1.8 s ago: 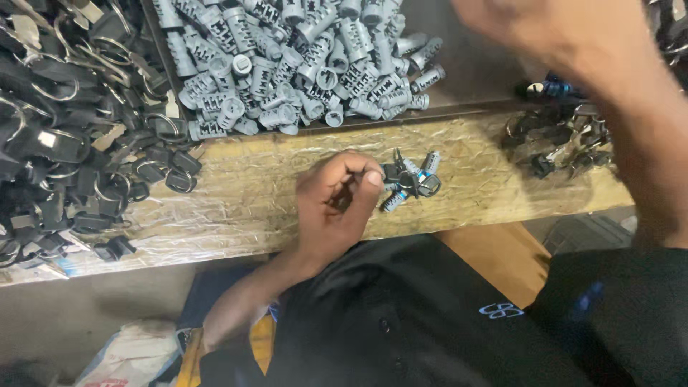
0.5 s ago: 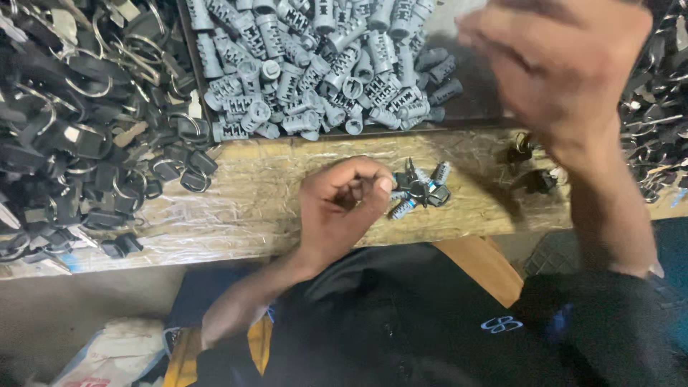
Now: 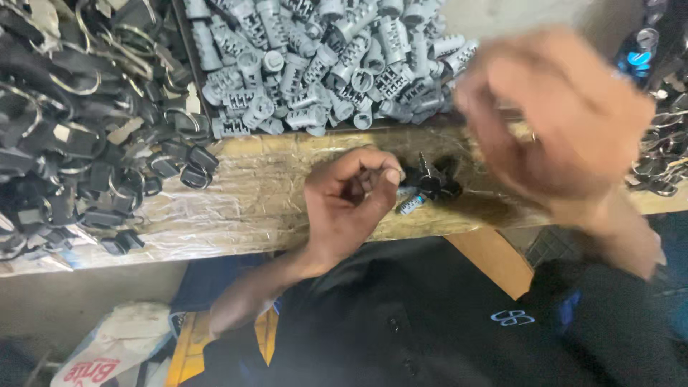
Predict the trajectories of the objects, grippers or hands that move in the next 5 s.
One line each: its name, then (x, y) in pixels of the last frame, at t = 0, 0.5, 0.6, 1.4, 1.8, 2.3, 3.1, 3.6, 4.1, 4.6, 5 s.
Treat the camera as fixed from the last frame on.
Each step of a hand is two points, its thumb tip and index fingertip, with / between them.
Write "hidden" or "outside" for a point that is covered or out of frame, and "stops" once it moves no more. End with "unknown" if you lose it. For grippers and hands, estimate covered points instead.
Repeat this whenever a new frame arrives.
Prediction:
grey slotted lock cylinder: hidden hidden hidden (439, 56) (459, 180) (441, 188) (428, 210) (374, 183) (384, 181) (425, 224) (396, 206)
blue metal lock cap: hidden hidden hidden hidden hidden hidden hidden hidden hidden (429, 224) (401, 206)
left hand: (396, 174)/(398, 176) (415, 198)/(426, 195) (407, 195)/(421, 197) (399, 187)/(400, 183) (417, 189)/(429, 192) (421, 187)/(424, 189) (435, 214)/(429, 195) (369, 184)/(369, 174) (377, 180)/(378, 172) (417, 228)/(418, 217) (415, 247)/(420, 233)
right hand: (474, 108)/(476, 99) (436, 195)/(451, 201) (426, 194)/(438, 193) (481, 63)/(487, 43) (470, 167)/(473, 151) (437, 192)/(456, 171) (412, 209)/(429, 191) (636, 43)/(650, 28) (577, 28)/(593, 27) (436, 230)/(442, 214) (406, 248)/(424, 236)

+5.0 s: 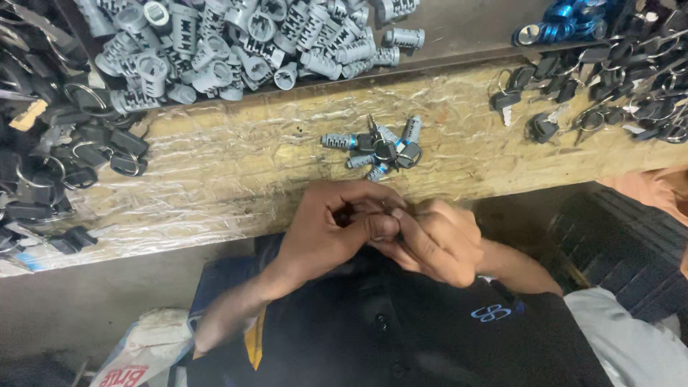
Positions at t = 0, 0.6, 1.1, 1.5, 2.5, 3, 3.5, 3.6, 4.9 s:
bunch of black keys with lock cylinders: (385, 148) (368, 160) (404, 182) (398, 183) (386, 128) stops
grey slotted lock cylinder: (363, 182) (312, 157) (352, 157) (368, 157) hidden hidden hidden hidden hidden
blue metal lock cap: (369, 181) (320, 155) (365, 158) (374, 156) hidden hidden hidden hidden hidden
left hand: (393, 226)/(399, 211) (317, 159)/(315, 145) (367, 169)/(367, 146) (380, 172)/(387, 160) (384, 167)/(382, 149) (355, 144)/(357, 130) (335, 141)/(344, 145) (344, 142)/(350, 155) (363, 158)/(359, 156)
right hand: (387, 228)/(400, 213) (392, 171)/(393, 148) (431, 167)/(426, 154) (407, 165)/(404, 160) (461, 70)/(467, 61) unknown

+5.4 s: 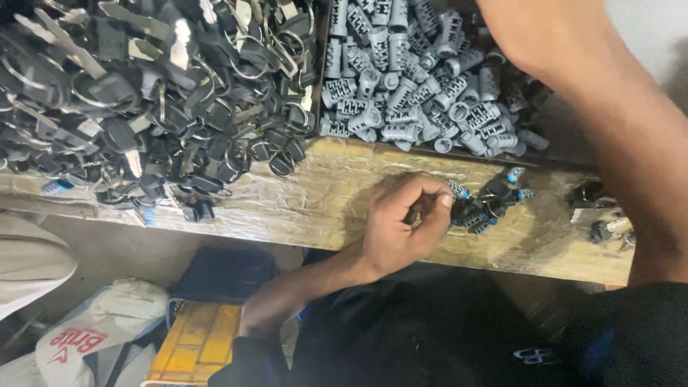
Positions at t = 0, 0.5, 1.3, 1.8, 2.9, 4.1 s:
left hand: (449, 199)/(445, 198) (443, 188)/(442, 188) (444, 192)/(455, 189) (448, 200)/(451, 201) (455, 199)/(463, 212) (478, 209)/(472, 209)

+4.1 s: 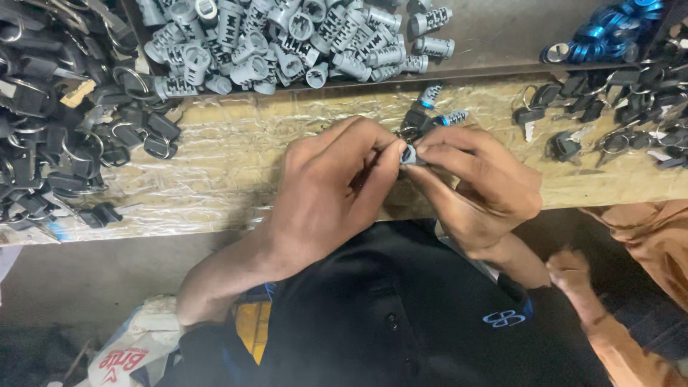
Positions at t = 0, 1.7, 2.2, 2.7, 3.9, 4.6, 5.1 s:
bunch of black keys with lock cylinders: (423, 121) (423, 121) (423, 121) (423, 121) (423, 121) (423, 121) (406, 150)
grey slotted lock cylinder: (407, 156) (367, 166) (363, 155) (363, 158) (407, 177) (357, 183) (323, 187)
blue metal lock cap: hidden hidden hidden hidden (500, 78) (408, 222) (331, 187)
left hand: (398, 147)/(391, 149) (359, 162)/(361, 156) (359, 157)/(359, 143) (362, 160)/(360, 147) (401, 181)/(397, 170) (410, 235)/(418, 215) (336, 187)/(332, 171)
right hand: (410, 164)/(428, 145) outside outside/(628, 13) outside (501, 75)/(513, 78) (394, 239)/(411, 226) (411, 189)/(385, 151)

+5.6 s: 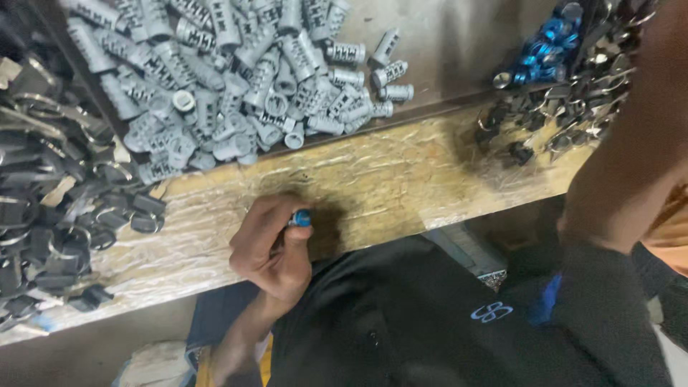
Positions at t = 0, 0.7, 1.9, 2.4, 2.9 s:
grey slotted lock cylinder: (298, 218) (357, 222) hidden hidden (339, 218)
blue metal lock cap: (303, 218) (365, 222) hidden hidden (344, 217)
pair of black keys on a ring: hidden (429, 196) (417, 152) stops
left hand: (309, 217)/(303, 202) (363, 231)/(370, 214) (357, 234)/(368, 216) (357, 238)/(370, 233) (346, 216)/(346, 202)
right hand: (586, 8)/outside (446, 202)/(450, 190) (361, 244)/(355, 217) (366, 248)/(369, 231) (443, 166)/(451, 155)

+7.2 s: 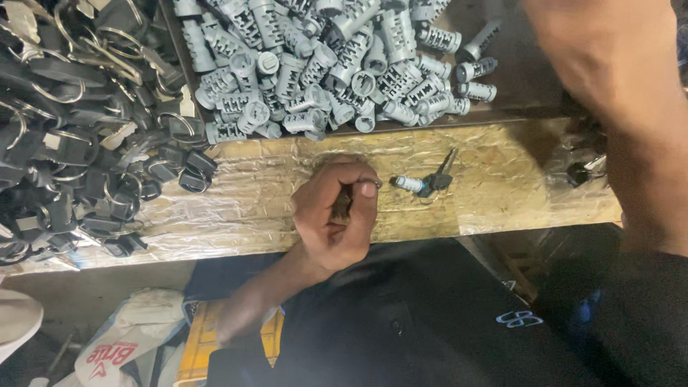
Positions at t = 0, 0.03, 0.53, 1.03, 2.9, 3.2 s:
left hand: (368, 180)/(367, 177) (367, 181)/(369, 179) (445, 217)/(446, 209) (442, 207)/(440, 200) (399, 166)/(394, 163) (417, 185)/(432, 179)
right hand: (541, 4)/(541, 0) (540, 12)/(541, 12) (470, 225)/(462, 231) (462, 203)/(453, 205) (486, 9)/outside (444, 191)/(456, 194)

